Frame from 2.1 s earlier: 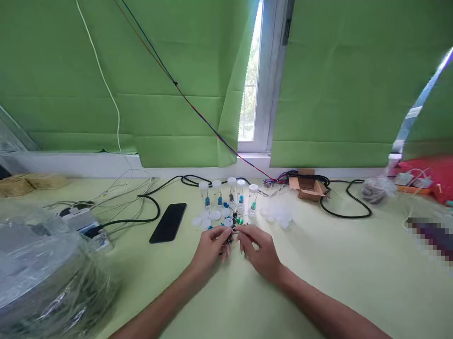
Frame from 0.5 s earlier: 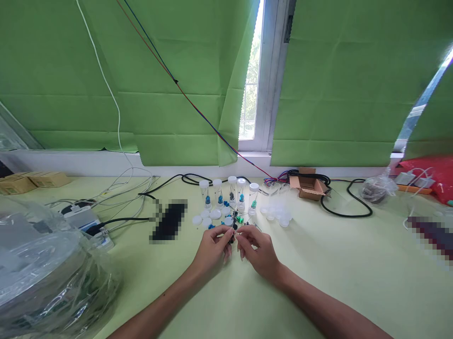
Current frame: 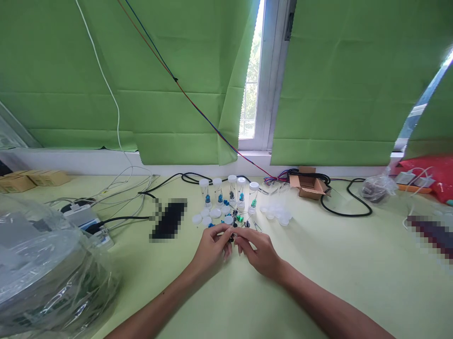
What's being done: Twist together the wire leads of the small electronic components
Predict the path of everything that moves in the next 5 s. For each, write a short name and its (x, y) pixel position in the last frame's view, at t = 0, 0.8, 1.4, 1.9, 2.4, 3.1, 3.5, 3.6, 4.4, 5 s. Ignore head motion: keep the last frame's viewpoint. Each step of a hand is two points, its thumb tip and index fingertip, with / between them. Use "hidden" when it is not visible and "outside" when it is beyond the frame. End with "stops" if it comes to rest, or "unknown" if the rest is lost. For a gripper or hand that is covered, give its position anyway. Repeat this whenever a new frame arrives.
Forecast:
black component with wire leads: (231, 237) (231, 237) (230, 223) (228, 223) (231, 227) stops
left hand: (235, 228)/(238, 236) (234, 227)/(236, 233) (233, 226)/(234, 222) (229, 229)/(234, 220) (230, 231)/(235, 228) stops
right hand: (241, 239)/(229, 232) (240, 239)/(236, 241) (247, 228)/(241, 231) (248, 227)/(239, 226) (248, 228)/(240, 228) (248, 228)/(240, 229) (244, 226)/(240, 233) (243, 226)/(240, 233) (245, 232)/(236, 226) (246, 233)/(236, 226)

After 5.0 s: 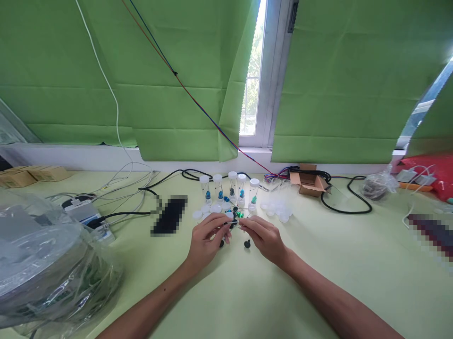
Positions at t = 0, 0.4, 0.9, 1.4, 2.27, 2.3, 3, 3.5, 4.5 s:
right hand: (246, 229)/(236, 222) (246, 230)/(237, 223) (246, 225)/(240, 228) (250, 227)/(239, 221) (249, 228)/(241, 219) (249, 228)/(241, 218) (248, 229)/(241, 222) (246, 225)/(242, 233) (246, 230)/(238, 223)

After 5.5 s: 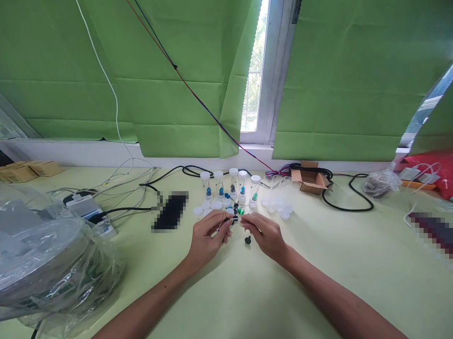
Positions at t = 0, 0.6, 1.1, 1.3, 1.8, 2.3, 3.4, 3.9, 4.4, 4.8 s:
black component with wire leads: (233, 221) (232, 221) (235, 223) (235, 223) (235, 222) (235, 222) (224, 214) stops
left hand: (229, 224)/(235, 219) (236, 221)/(238, 217) (241, 226)/(242, 224) (241, 226)/(241, 225) (240, 226)/(241, 226) (241, 225)/(242, 224) (230, 216)/(225, 213) (228, 214)/(218, 206) (227, 213)/(227, 211) (225, 211)/(227, 209)
right hand: (247, 224)/(239, 221) (247, 222)/(245, 228) (247, 221)/(251, 234) (248, 220)/(251, 234) (247, 217)/(254, 234) (246, 218)/(248, 233) (246, 226)/(242, 227) (239, 228)/(241, 235) (229, 245)/(223, 241) (229, 246)/(224, 244)

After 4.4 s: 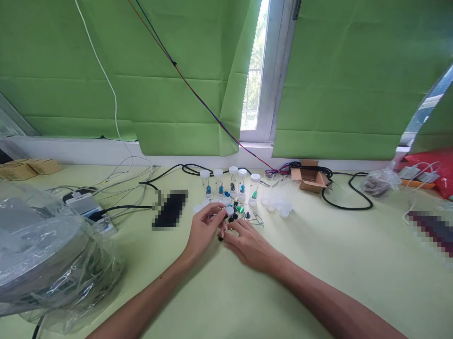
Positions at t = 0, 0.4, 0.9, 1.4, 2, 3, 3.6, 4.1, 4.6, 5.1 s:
black component with wire leads: (221, 237) (222, 238) (228, 240) (228, 239) (229, 237) (240, 212) (238, 214) (239, 217) stops
right hand: (229, 242)/(223, 238) (228, 243)/(223, 242) (228, 243)/(227, 243) (230, 240)/(227, 243) (230, 238)/(227, 239) (244, 214)/(246, 212) (242, 216)/(245, 212) (241, 220)/(240, 216) (242, 220)/(238, 218) (241, 221)/(236, 217)

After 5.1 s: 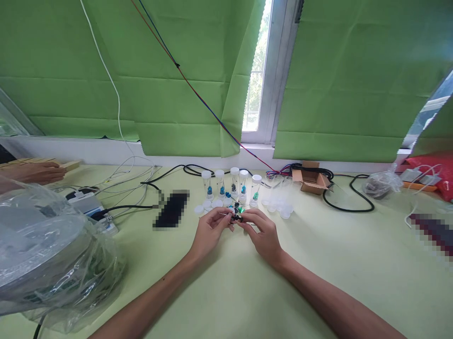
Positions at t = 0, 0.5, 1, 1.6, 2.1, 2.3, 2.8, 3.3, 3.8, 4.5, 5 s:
right hand: (243, 222)/(238, 218) (242, 223)/(239, 218) (243, 221)/(240, 219) (242, 224)/(237, 218) (242, 222)/(242, 232) (241, 223)/(239, 221) (241, 225)/(239, 220) (243, 222)/(239, 223) (242, 224)/(239, 218) (243, 223)/(239, 223) (240, 226)/(239, 219)

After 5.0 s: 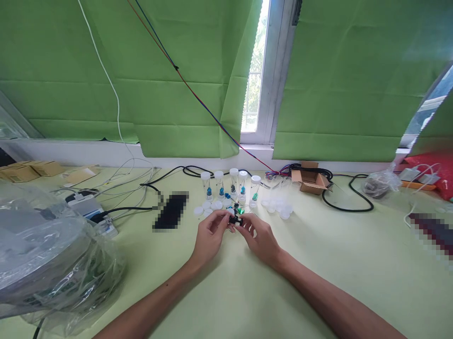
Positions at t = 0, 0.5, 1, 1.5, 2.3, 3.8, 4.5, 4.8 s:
right hand: (240, 227)/(238, 220) (239, 227)/(238, 224) (239, 228)/(237, 224) (240, 227)/(240, 234) (240, 226)/(240, 233) (238, 229)/(238, 222) (238, 228)/(238, 223) (242, 224)/(242, 235)

